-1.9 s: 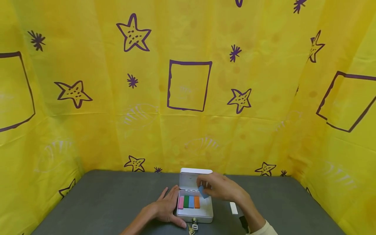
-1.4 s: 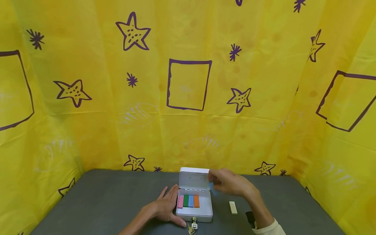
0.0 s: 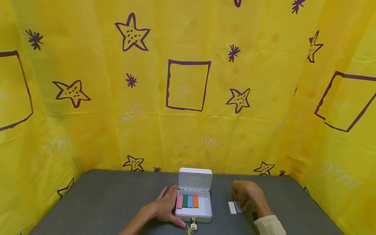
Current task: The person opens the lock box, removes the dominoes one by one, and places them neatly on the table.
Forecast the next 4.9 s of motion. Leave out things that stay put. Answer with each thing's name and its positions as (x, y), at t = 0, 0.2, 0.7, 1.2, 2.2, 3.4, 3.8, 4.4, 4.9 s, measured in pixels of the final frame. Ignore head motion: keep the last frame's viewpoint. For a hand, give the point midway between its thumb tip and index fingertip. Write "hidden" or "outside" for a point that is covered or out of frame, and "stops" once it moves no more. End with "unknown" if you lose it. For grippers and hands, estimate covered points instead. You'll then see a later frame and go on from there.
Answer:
right hand: (240, 205) (240, 206) (238, 206) (231, 194) (196, 198) (194, 202) stops

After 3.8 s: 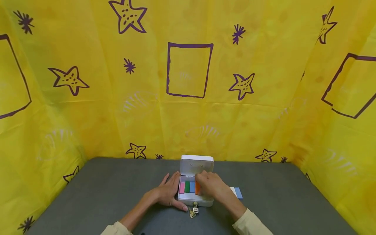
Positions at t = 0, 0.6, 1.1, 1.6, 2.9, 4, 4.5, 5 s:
orange domino: (197, 188) (198, 188) (197, 188) (197, 186) (201, 178) (208, 176) (220, 176) (241, 185)
right hand: (197, 190) (196, 189) (196, 190) (195, 191) (198, 182) (204, 176) (216, 176) (241, 183)

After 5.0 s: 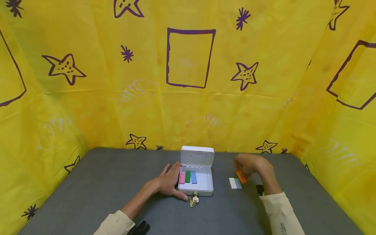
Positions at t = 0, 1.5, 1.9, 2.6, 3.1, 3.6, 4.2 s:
orange domino: (241, 177) (243, 185) stops
right hand: (242, 176) (243, 184) (240, 180) (206, 173) (193, 180) (191, 182) (193, 184)

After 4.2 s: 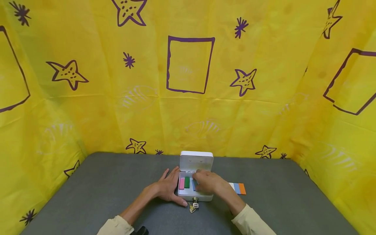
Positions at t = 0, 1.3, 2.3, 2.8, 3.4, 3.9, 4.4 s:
light blue domino: (194, 185) (192, 185) (211, 175) (229, 177) (250, 188) stops
right hand: (193, 188) (191, 184) (207, 173) (227, 176) (252, 185) (249, 188) (248, 187)

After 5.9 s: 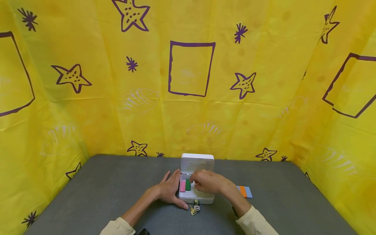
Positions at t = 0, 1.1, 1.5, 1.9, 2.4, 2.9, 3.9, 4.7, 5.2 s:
green domino: (188, 185) (193, 188) (189, 189) (188, 189) (192, 185) (198, 181) (230, 177) (253, 189) (254, 192)
right hand: (192, 187) (190, 191) (188, 188) (187, 191) (190, 188) (194, 182) (226, 179) (255, 185) (254, 186)

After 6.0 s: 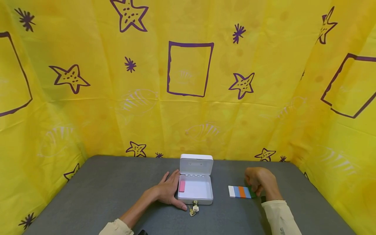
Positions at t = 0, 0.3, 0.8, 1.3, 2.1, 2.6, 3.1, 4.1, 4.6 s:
pink domino: (182, 186) (182, 186) (182, 186) (182, 186) (189, 191) (191, 191) (191, 191) (205, 179) (227, 176)
right hand: (253, 189) (252, 190) (252, 187) (219, 185) (187, 194) (193, 194) (189, 191) (200, 180) (223, 176)

